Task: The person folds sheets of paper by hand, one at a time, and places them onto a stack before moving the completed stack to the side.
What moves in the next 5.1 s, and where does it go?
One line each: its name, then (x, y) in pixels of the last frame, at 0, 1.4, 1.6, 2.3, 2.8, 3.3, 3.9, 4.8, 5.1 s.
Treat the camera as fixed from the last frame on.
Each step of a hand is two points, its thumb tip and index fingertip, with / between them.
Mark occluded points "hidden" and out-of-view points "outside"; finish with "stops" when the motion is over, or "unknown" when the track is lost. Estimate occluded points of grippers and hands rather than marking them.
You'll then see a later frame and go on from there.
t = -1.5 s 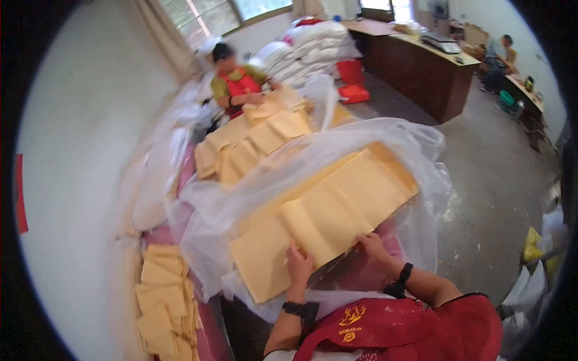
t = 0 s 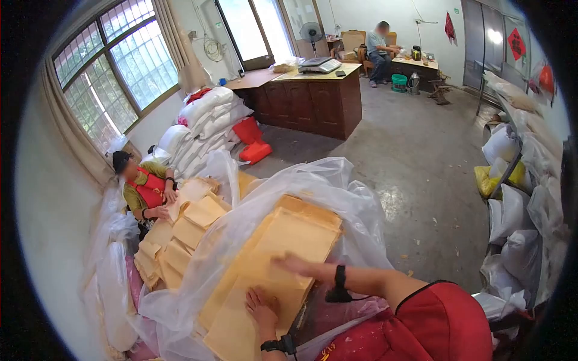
yellow paper sheet: (284, 257) (241, 263) (246, 269) (258, 289) (250, 298) (253, 304) (259, 301) (261, 297) (270, 295)
left hand: (273, 300)/(259, 288) (205, 282)/(204, 270) (216, 306)/(214, 300) (250, 335)/(232, 322) (250, 325)/(233, 317) (248, 323)/(238, 314) (251, 322)/(241, 314) (266, 301)/(255, 290) (270, 299)/(258, 287)
right hand: (273, 262)/(279, 262) (283, 264)/(279, 250) (294, 230)/(289, 230) (299, 249)/(300, 250) (277, 320)/(256, 316) (269, 336)/(252, 322) (278, 323)/(261, 308) (280, 290)/(283, 287) (279, 290)/(272, 278)

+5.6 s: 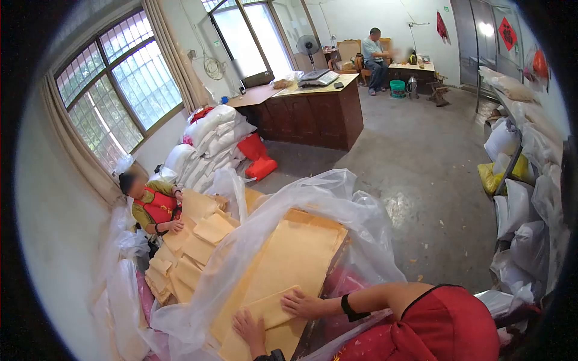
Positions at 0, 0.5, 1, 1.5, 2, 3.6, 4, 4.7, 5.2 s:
yellow paper sheet: (269, 310) (204, 351) hidden hidden hidden hidden hidden hidden hidden
yellow paper sheet: hidden (266, 320) (266, 320) (266, 317) (264, 314) (309, 180) (281, 281) (269, 296) (263, 312)
left hand: (264, 319)/(245, 311) outside outside outside outside (267, 335)/(251, 320) (253, 332)/(258, 327) (241, 355)/(242, 348) outside
right hand: (296, 316)/(284, 305) (279, 291)/(275, 289) (289, 317)/(286, 314) (299, 344)/(286, 337) (260, 336)/(266, 338) (292, 130)/(285, 136) (274, 343)/(269, 339) (311, 248)/(308, 242) (299, 247)/(297, 236)

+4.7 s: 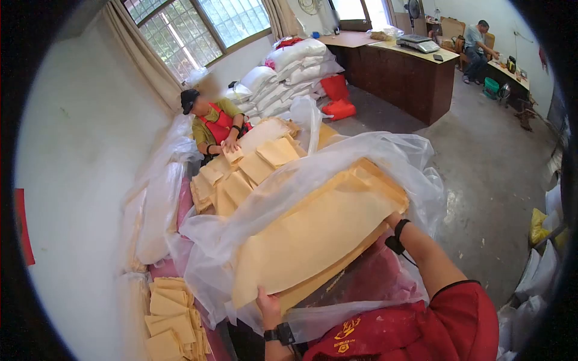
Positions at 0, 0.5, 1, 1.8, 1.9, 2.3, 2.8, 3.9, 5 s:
yellow paper sheet: (312, 236) (300, 250) (325, 247) (297, 223) (285, 228) (306, 257) (300, 245) (303, 257) (308, 253)
left hand: (256, 285)/(261, 279) (236, 294)/(239, 287) (338, 270)/(343, 254) (316, 262)/(297, 246) (292, 260)/(264, 248) (303, 292)/(302, 287) (286, 272)/(284, 269) (285, 280)/(282, 274) (314, 256)/(309, 242)
right hand: (370, 205)/(369, 196) (359, 198)/(361, 187) (363, 238)/(362, 236) (316, 201)/(312, 195) (301, 216)/(297, 212) (334, 276)/(332, 274) (332, 232)/(338, 231) (329, 246)/(330, 237) (325, 233)/(324, 229)

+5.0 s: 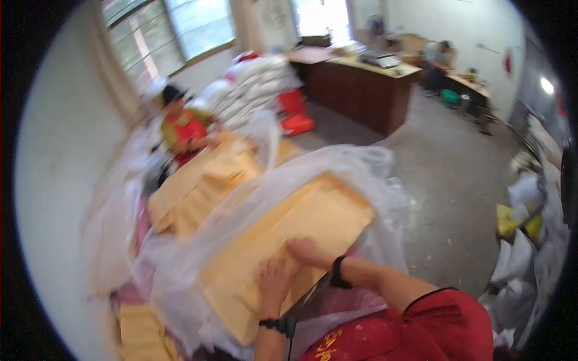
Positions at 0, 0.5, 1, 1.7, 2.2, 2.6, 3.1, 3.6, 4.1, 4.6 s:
yellow paper sheet: (278, 271) (274, 271) (220, 293) (136, 350) stops
yellow paper sheet: hidden hidden (280, 269) (280, 269) (280, 268) (279, 267) (286, 250) (315, 243) (315, 242) (315, 237)
left hand: (285, 273)/(279, 260) (286, 294)/(262, 278) (206, 335)/(203, 332) (230, 321)/(223, 319) (242, 331)/(235, 323) (237, 325)/(230, 317) (232, 329)/(230, 323) (263, 300)/(251, 289) (284, 274)/(269, 268) (287, 276)/(271, 263)
right hand: (293, 249)/(292, 245) (286, 274)/(278, 254) (298, 247)/(296, 243) (300, 280)/(291, 270) (284, 282)/(277, 268) (243, 331)/(235, 319) (273, 257)/(279, 262) (341, 253)/(339, 255) (324, 279)/(322, 255) (347, 196)/(351, 196)

